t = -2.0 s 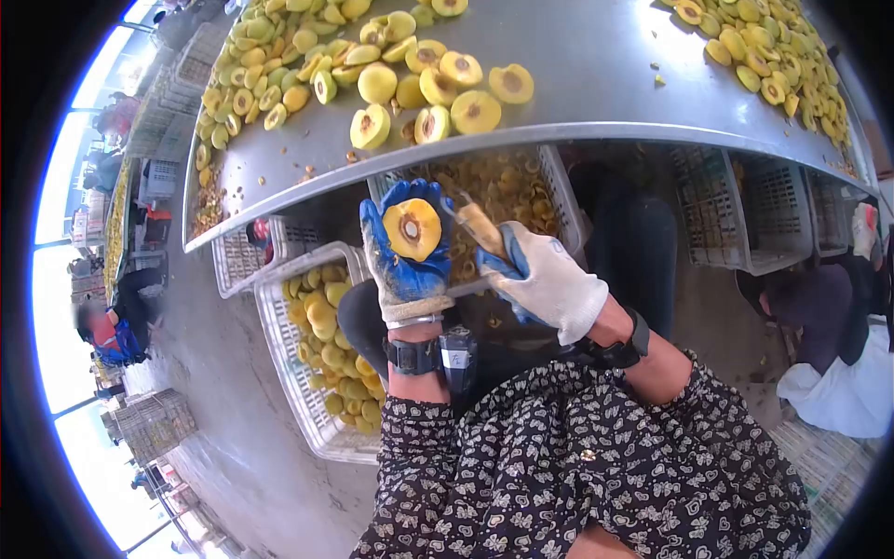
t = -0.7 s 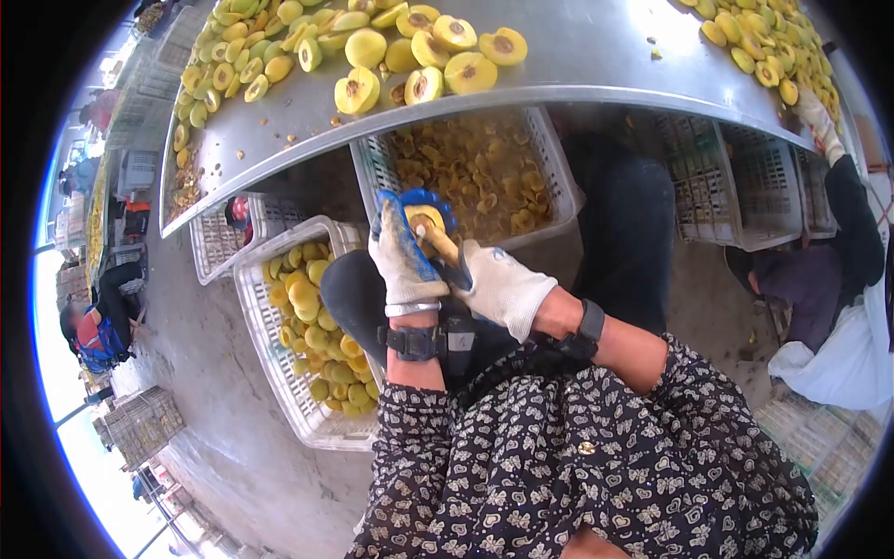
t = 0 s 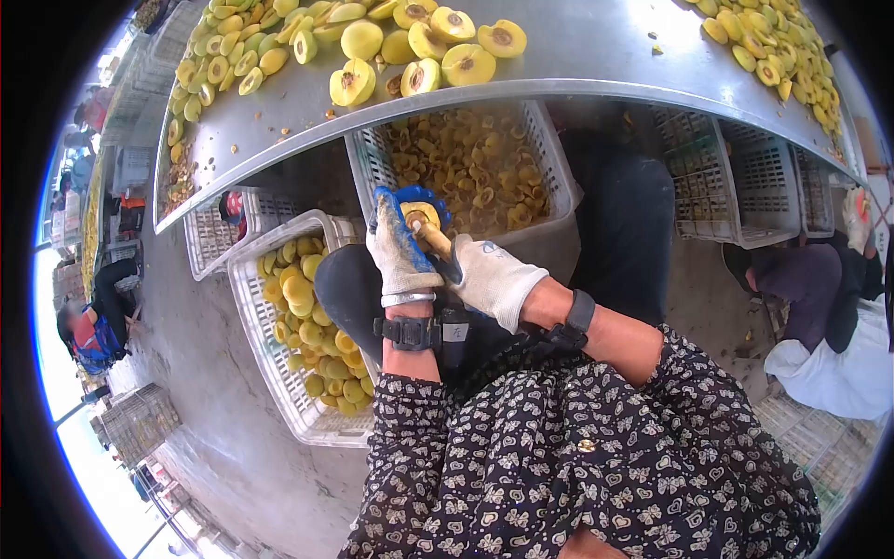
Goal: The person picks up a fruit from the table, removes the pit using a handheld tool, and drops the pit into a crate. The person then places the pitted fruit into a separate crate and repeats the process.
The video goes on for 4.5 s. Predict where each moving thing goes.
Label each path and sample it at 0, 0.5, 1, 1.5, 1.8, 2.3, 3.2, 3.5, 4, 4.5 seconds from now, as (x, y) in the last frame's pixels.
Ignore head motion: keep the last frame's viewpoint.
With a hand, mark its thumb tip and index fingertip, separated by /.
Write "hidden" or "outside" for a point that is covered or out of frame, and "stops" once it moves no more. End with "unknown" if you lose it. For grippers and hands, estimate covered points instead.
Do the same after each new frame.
wooden-handled pitting tool: (436, 239) (457, 249) (469, 253) (465, 223) (505, 224) (514, 212) (507, 215) stops
yellow peach half: (419, 219) (437, 233) (453, 230) (420, 197) hidden hidden hidden hidden hidden hidden
yellow peach half: (468, 64) (468, 64) (468, 64) (468, 64) (468, 64) (492, 57) (241, 157) (224, 142) hidden hidden
yellow peach half: (352, 82) (352, 82) (352, 82) (352, 82) (352, 82) (352, 82) (352, 82) (361, 73) (227, 148) (225, 158)
yellow peach half: (420, 78) (420, 78) (420, 78) (420, 78) (420, 78) (420, 78) (420, 78) (420, 78) (420, 78) (437, 71)
left hand: (381, 193)/(413, 194) (425, 185)/(451, 203) (442, 183)/(459, 205) (386, 153)/(413, 159) (266, 240)/(263, 231) (489, 69)/(472, 56) (234, 143)/(210, 140) (372, 87)/(349, 59) (241, 146)/(217, 136) (450, 79)/(422, 63)
right hand: (450, 275)/(457, 262) (477, 267)/(467, 278) (472, 282)/(479, 285) (485, 242)/(477, 271) (515, 240)/(516, 237) (518, 234)/(518, 229) (512, 234)/(520, 234) (504, 234)/(508, 230) (507, 234)/(517, 227) (508, 233)/(513, 235)

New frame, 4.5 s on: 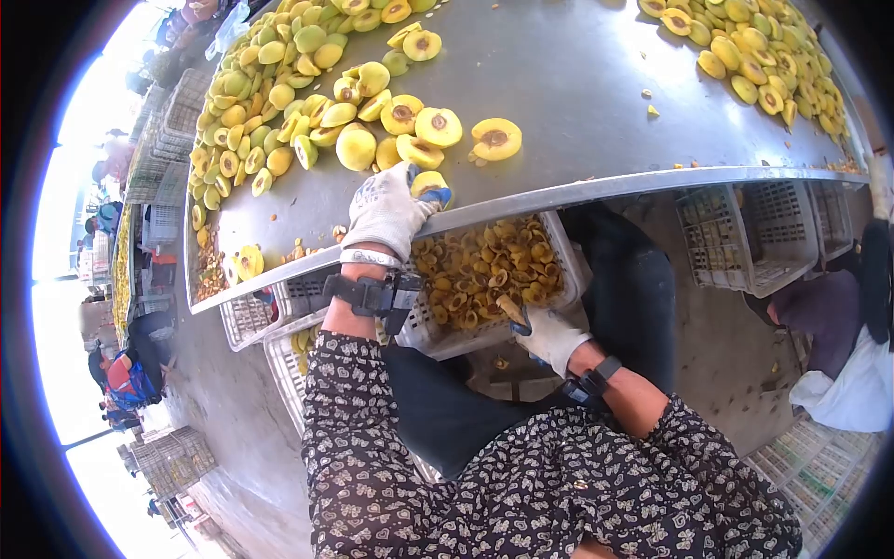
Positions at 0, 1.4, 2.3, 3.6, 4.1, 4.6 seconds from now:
wooden-handled pitting tool: (510, 307) (460, 359) (461, 364) (470, 361) (512, 316) (521, 300)
yellow peach half: (429, 187) (438, 331) (445, 335) (463, 334) hidden hidden
left hand: (441, 197)/(414, 177) (403, 302)/(438, 296) (410, 303)/(446, 309) (454, 293)/(473, 313) (305, 361)/(301, 349) (500, 133)/(482, 102)
right hand: (515, 329)/(521, 327) (461, 396)/(468, 393) (464, 392)/(469, 394) (485, 370)/(479, 383) (513, 337)/(516, 328) (524, 330)/(529, 327)

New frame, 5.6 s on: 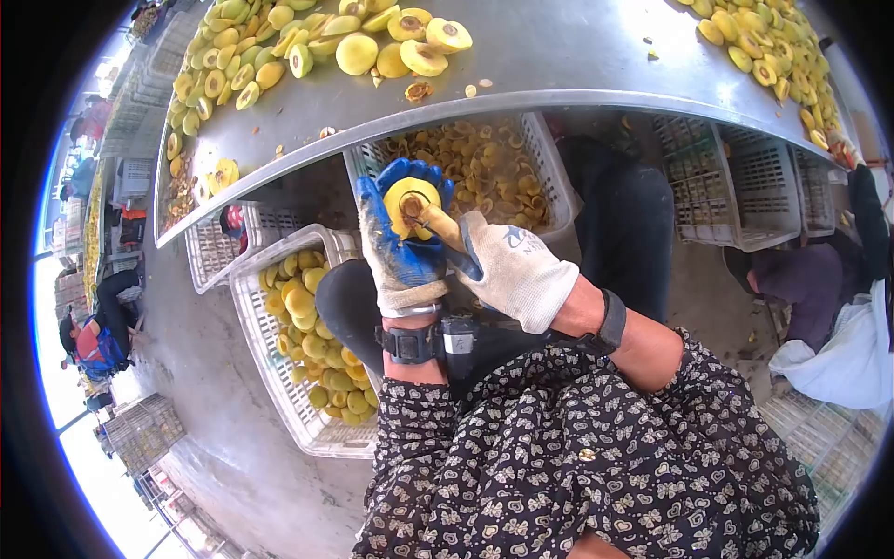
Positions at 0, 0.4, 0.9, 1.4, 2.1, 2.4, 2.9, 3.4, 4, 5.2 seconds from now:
wooden-handled pitting tool: (441, 226) (450, 246) (452, 263) (474, 215) (512, 222) (518, 221) (514, 214) (456, 218) (457, 252) (447, 243)
yellow peach half: (412, 207) (432, 220) (441, 234) (406, 210) hidden hidden hidden hidden hidden hidden
yellow peach half: (423, 57) (423, 57) (423, 57) (423, 57) (423, 57) (423, 57) (372, 59) (403, 202) (440, 234) (434, 223)
left hand: (358, 190)/(402, 165) (394, 181)/(430, 189) (423, 184)/(450, 204) (356, 187)/(396, 171) (252, 272)/(245, 268) (393, 61)/(369, 65) (356, 48)/(374, 43) (346, 185)/(389, 158) (415, 188)/(439, 201) (398, 196)/(424, 197)
right hand: (459, 267)/(471, 244) (467, 278)/(476, 264) (467, 279)/(468, 290) (474, 250)/(484, 251) (532, 243)/(533, 237) (528, 244)/(534, 245) (518, 237)/(527, 246) (471, 252)/(484, 238) (474, 292)/(478, 287) (459, 270)/(462, 259)

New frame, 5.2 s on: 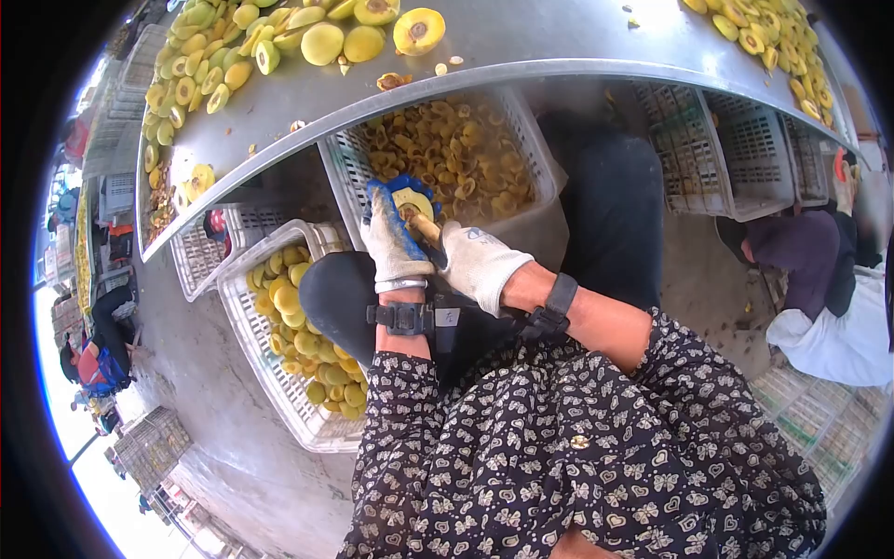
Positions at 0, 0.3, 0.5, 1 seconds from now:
wooden-handled pitting tool: (426, 228) (453, 244) (452, 241) (481, 211)
yellow peach half: (412, 208) (438, 226) (441, 221) (302, 244)
left hand: (372, 184)/(400, 183) (421, 180)/(434, 196) (421, 175)/(438, 191) (270, 220)/(279, 209)
right hand: (440, 255)/(443, 243) (458, 264)/(461, 277) (468, 255)/(464, 272) (496, 235)/(488, 216)

